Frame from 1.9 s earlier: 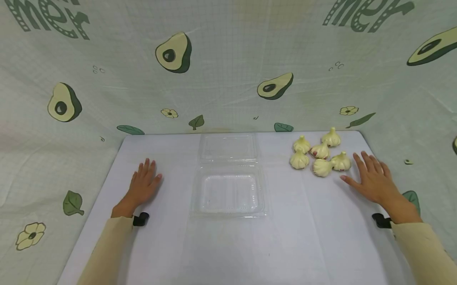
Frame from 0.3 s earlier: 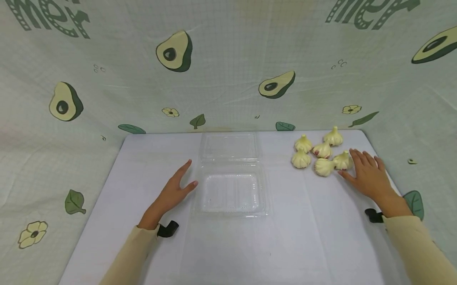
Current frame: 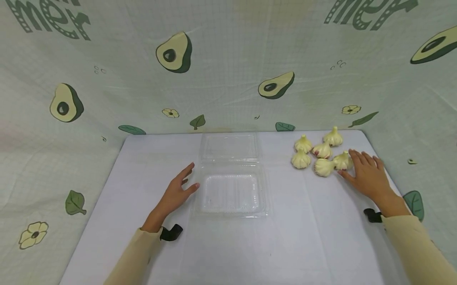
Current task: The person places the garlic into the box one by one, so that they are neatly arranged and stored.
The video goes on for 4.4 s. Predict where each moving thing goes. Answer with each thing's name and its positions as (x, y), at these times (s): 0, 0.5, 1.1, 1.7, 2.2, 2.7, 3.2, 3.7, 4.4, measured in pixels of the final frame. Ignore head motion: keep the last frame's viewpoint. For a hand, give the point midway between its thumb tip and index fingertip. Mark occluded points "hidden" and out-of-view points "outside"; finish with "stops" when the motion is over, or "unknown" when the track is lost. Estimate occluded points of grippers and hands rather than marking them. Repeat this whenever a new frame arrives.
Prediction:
white garlic bulb: (343, 162) (343, 162) (343, 161) (343, 161) (351, 154) (327, 151) (287, 160) (254, 170) (226, 176)
right hand: (351, 163) (351, 163) (351, 163) (353, 162) (361, 156) (336, 154) (294, 161) (256, 172) (227, 179)

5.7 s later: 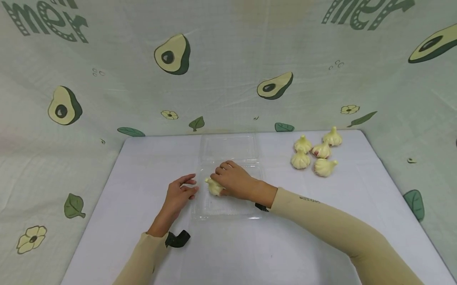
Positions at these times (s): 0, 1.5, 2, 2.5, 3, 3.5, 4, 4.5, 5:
right hand: (216, 189) (214, 186) (232, 175) (276, 166) (318, 167) (338, 168) (342, 170) (337, 172) (332, 170)

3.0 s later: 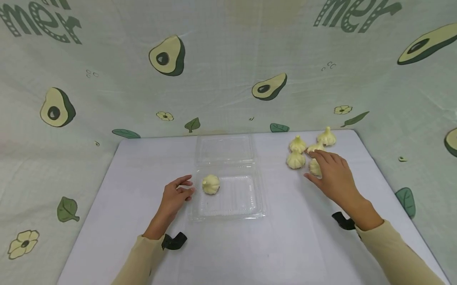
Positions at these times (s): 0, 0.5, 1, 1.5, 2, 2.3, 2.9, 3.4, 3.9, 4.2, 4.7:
white garlic bulb: (314, 167) (314, 167) (314, 167) (314, 167) (318, 166) (316, 166) (316, 167) (320, 166) (292, 166) (269, 171) (244, 176)
right hand: (313, 167) (332, 167) (336, 169) (331, 171) (326, 169) (324, 170) (326, 171) (330, 171) (301, 172) (277, 174) (249, 179)

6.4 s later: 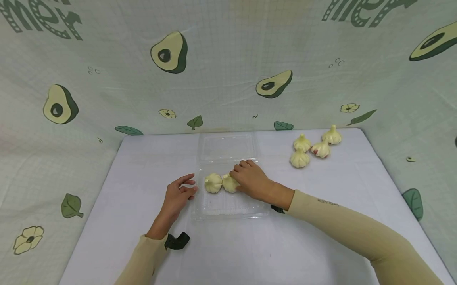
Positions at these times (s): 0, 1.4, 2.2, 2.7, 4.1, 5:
right hand: (236, 185) (273, 167) (308, 164) (306, 164) (305, 162) (300, 165)

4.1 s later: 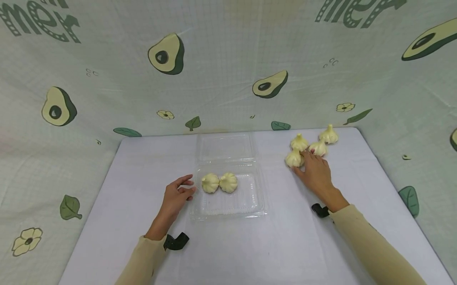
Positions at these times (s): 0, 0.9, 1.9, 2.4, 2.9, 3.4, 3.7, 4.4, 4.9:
white garlic bulb: (294, 159) (289, 160) (248, 175) (243, 181) (243, 181) stops
right hand: (302, 161) (297, 164) (253, 180) (248, 183) (249, 184) (251, 183) (251, 183) (254, 177) (293, 162)

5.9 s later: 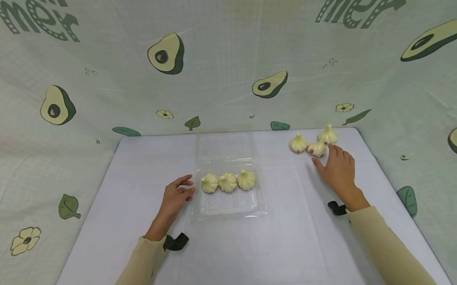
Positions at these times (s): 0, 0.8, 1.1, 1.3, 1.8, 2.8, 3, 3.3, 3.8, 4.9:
garlic bulb with purple marks: (317, 149) (317, 148) (316, 148) (315, 148) (316, 148) (316, 148) (315, 147) (316, 148) (318, 154) (267, 178)
right hand: (327, 153) (324, 149) (323, 149) (324, 150) (324, 149) (324, 147) (324, 147) (324, 148) (326, 156) (273, 181)

